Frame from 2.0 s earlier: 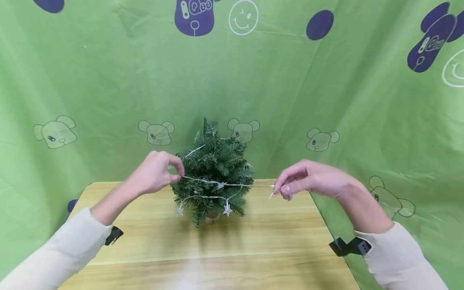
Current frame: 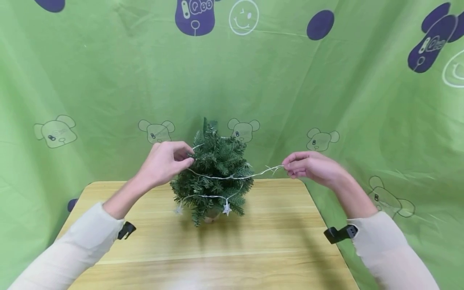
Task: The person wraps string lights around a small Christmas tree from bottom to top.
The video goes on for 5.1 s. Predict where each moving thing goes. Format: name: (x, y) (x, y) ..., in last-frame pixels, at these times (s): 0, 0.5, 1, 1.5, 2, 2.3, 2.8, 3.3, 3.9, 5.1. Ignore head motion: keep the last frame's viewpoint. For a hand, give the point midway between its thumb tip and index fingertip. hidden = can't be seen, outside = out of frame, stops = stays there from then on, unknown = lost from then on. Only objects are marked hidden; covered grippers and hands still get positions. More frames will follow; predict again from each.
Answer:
right hand: (294, 168) (287, 153) (266, 137) (252, 131) (240, 131) (235, 138) (234, 139) (235, 140) (236, 145) (234, 148)

